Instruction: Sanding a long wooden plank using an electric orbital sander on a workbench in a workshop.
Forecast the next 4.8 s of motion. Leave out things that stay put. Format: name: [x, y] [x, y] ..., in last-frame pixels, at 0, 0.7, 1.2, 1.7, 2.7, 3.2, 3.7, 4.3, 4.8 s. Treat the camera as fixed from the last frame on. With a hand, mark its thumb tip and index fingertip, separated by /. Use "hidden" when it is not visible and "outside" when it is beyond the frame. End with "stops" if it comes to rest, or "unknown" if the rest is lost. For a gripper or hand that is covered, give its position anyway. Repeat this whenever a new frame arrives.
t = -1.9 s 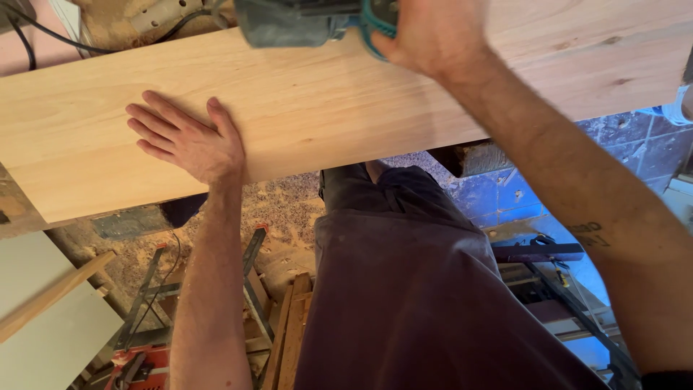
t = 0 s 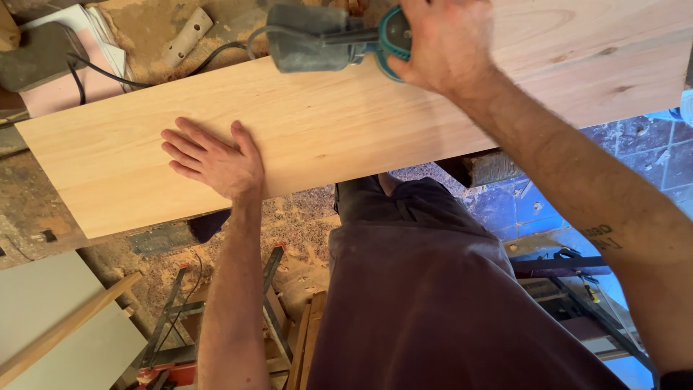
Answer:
teal electric orbital sander: [374, 41] [295, 74] [344, 79] [374, 50] [452, 60] [371, 62] [409, 52] [505, 35] [466, 51]
right hand: [394, 50]/outside [326, 91]/[314, 36] [441, 104]/[479, 52] [512, 95]/[550, 41] [546, 85]/[590, 32] [539, 85]/[586, 35] [541, 86]/[588, 35] [590, 78]/[618, 30] [597, 77]/[626, 27]

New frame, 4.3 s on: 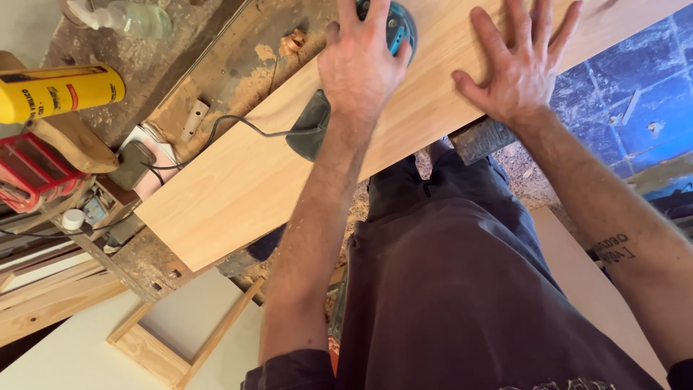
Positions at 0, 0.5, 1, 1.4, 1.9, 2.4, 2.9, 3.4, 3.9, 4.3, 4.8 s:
teal electric orbital sander: [363, 63] [329, 95] [367, 79] [399, 31] [389, 43] [338, 91] [365, 106] [381, 42] [375, 60] [397, 45] [393, 30]
left hand: [405, 45]/outside [346, 71]/[321, 38] [392, 62]/[368, 22] outside [428, 22]/outside [354, 77]/[327, 42] [397, 94]/[373, 57] [416, 11]/outside [412, 34]/outside [438, 25]/outside [423, 1]/outside

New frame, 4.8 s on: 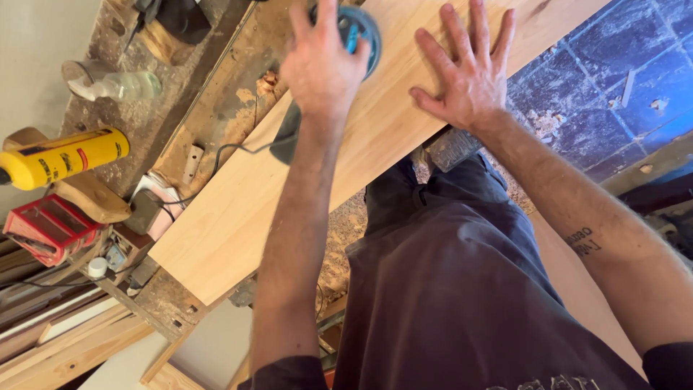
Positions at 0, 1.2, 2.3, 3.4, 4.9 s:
teal electric orbital sander: [336, 65] [372, 47] [205, 220] [300, 229] outside
left hand: [360, 36]/outside [402, 21]/outside [215, 197]/[176, 189] [327, 224]/[306, 204] outside
right hand: [407, 96]/[416, 29] [422, 99]/[433, 41] [391, 133]/[397, 90] [427, 177]/[418, 143] outside

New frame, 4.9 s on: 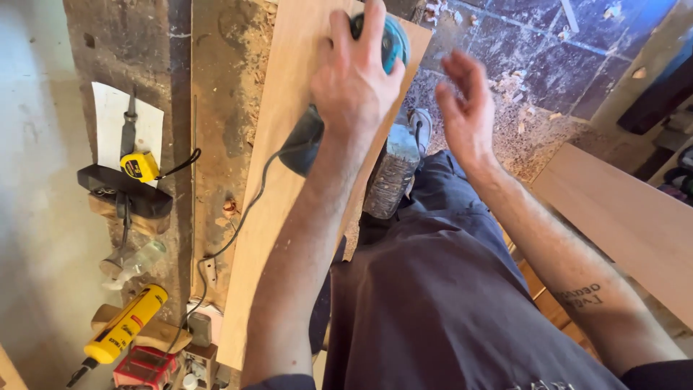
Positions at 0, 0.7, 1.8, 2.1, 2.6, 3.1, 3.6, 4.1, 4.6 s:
teal electric orbital sander: [357, 76] [379, 67] [332, 137] [322, 173] [346, 117] [372, 22] [344, 119] [298, 219] [285, 268]
left hand: [395, 54]/[371, 4] [417, 49]/outside [383, 121]/[366, 84] [345, 143]/[330, 118] [354, 128]/[334, 88] [391, 24]/outside [372, 125]/[352, 75] [325, 218]/[299, 189] [308, 270]/[285, 247]
right hand: [444, 82]/[455, 53] [376, 142]/[387, 115] [369, 171]/[370, 146] [350, 177]/[345, 136] [351, 122]/[343, 83] outside [365, 109]/[358, 68] [305, 223]/[297, 186] [284, 279]/[277, 248]

